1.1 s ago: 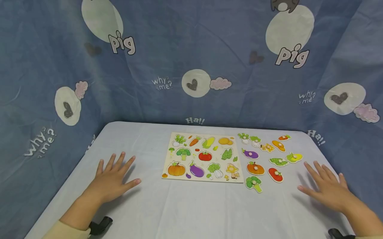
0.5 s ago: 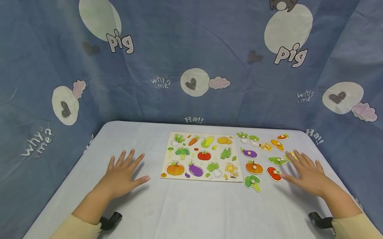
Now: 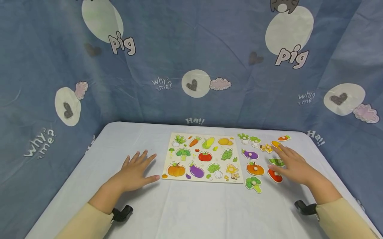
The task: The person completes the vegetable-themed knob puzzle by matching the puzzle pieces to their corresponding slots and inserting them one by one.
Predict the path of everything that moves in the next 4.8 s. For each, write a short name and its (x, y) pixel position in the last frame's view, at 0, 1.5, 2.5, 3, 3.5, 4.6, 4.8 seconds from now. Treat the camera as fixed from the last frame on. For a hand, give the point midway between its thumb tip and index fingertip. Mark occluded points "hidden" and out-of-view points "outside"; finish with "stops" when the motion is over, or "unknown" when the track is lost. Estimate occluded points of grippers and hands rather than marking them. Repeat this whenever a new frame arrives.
white radish puzzle piece: (244, 138) (244, 138) (243, 138) (242, 137) (243, 137) (221, 137) (213, 135)
left hand: (153, 165) (165, 165) stops
right hand: (263, 156) (241, 140) (237, 139) (238, 139) (238, 138) (217, 137) (208, 136)

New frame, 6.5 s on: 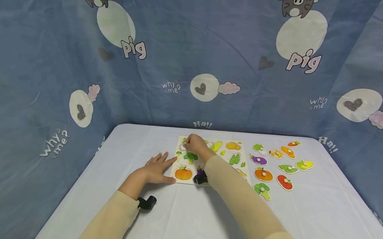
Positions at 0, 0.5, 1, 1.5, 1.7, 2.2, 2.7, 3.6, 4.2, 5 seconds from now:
right hand: (180, 144) (180, 145) (180, 144) (187, 144) (192, 143) (212, 143) (236, 153) (251, 159) (251, 161) (248, 160)

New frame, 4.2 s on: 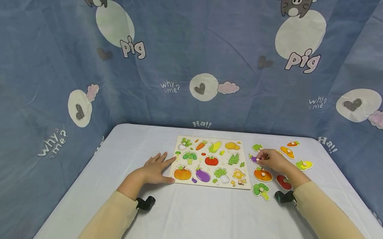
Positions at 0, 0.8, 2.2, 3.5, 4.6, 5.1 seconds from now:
purple eggplant puzzle piece: (257, 159) (253, 158) (209, 172) (202, 174) stops
right hand: (250, 161) (247, 160) (203, 172) (195, 175) (211, 168) (233, 168)

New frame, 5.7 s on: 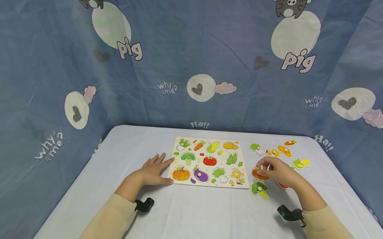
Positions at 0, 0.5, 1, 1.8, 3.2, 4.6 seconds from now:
orange pumpkin puzzle piece: (261, 174) (261, 174) (260, 174) (261, 173) (202, 172) (181, 173)
right hand: (250, 170) (253, 173) (253, 174) (254, 174) (196, 173) (174, 175)

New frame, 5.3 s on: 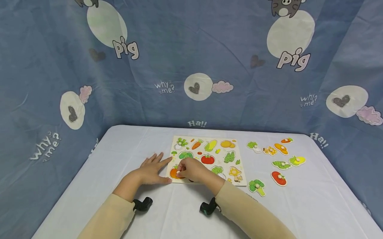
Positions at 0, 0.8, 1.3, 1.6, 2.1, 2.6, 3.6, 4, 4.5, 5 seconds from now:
green broccoli puzzle piece: (257, 187) (257, 187) (257, 187) (257, 187) (257, 187) (257, 187) (257, 188) (255, 186) (246, 177) (227, 165)
right hand: (173, 174) (180, 168) (205, 164) (221, 167) (240, 175) (247, 183) (250, 188) (248, 186) (239, 178) (220, 165)

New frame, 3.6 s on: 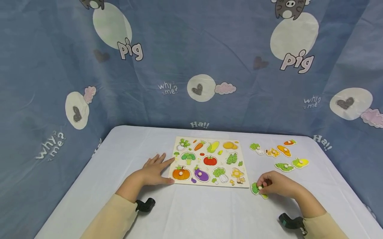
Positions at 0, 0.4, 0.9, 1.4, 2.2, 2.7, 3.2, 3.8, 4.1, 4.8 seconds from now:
green broccoli puzzle piece: (259, 189) (257, 187) (248, 179) (229, 167) (198, 156) (190, 157) stops
right hand: (252, 189) (250, 187) (241, 179) (223, 167) (193, 156) (184, 156) (182, 158) (183, 158) (189, 156) (211, 153)

